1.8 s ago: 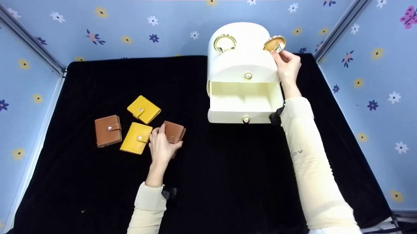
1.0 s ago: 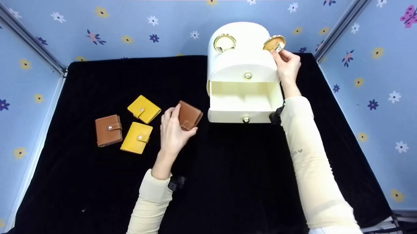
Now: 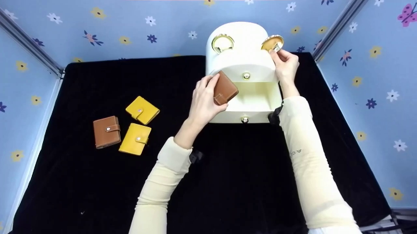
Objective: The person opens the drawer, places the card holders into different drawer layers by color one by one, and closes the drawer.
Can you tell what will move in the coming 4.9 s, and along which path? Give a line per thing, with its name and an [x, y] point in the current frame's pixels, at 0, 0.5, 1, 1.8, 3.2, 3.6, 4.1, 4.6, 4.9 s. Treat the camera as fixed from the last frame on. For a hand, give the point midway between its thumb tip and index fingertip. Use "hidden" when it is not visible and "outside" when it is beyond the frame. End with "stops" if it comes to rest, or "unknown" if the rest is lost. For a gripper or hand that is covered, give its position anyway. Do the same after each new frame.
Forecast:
brown leather card holder: [222, 89] [231, 84] [236, 88] [229, 100] stops
left hand: [218, 86] [227, 81] [232, 86] [234, 88] [163, 93] [141, 100] [115, 114] [105, 122] [105, 125]

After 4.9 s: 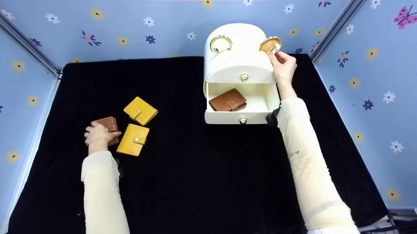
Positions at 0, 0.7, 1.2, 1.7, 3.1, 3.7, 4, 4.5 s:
brown card holder with silver snap: [106, 131] [106, 131] [106, 130] [116, 123] [161, 115] [183, 111] [194, 107] [215, 101]
left hand: [103, 125] [102, 126] [104, 125] [112, 120] [156, 113] [177, 110] [188, 105] [208, 99]

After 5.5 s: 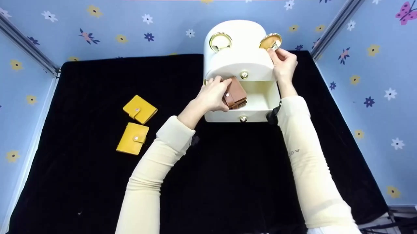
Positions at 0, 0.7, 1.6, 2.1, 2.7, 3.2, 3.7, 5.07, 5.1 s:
white rectangular drawer with gold knob: [242, 106] [242, 106] [242, 106] [242, 106] [242, 105] [243, 105] [243, 103] [241, 90] [241, 90]
left hand: [226, 92] [228, 89] [234, 99] [237, 113] [239, 119] [241, 119] [240, 116] [237, 94] [237, 94]

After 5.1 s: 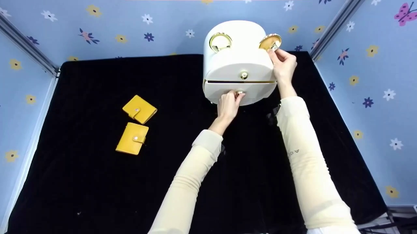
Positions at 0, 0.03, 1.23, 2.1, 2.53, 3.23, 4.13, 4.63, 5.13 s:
white curved drawer with gold knob: [242, 103] [242, 103] [242, 103] [238, 100] [238, 100] [237, 101] [236, 103] [237, 108] [237, 112]
left hand: [237, 94] [237, 94] [235, 95] [233, 103] [232, 103] [231, 104] [232, 112] [234, 119] [235, 126]

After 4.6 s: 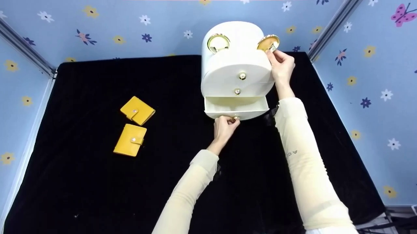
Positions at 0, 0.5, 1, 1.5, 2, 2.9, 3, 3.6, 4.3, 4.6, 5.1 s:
left hand: [233, 120] [234, 127] [234, 133] [233, 133] [223, 136] [186, 133] [179, 133] [151, 130] [131, 130] stops

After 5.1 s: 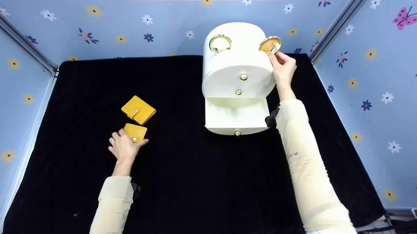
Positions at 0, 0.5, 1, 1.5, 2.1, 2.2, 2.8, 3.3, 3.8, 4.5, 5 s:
yellow card holder: [132, 137] [133, 137] [139, 135] [148, 132] [170, 127] [173, 125] [194, 115] [211, 109] [225, 108] [233, 111] [232, 119]
left hand: [131, 132] [131, 132] [136, 131] [146, 129] [167, 123] [171, 122] [191, 112] [207, 106] [221, 106] [229, 109] [226, 105]

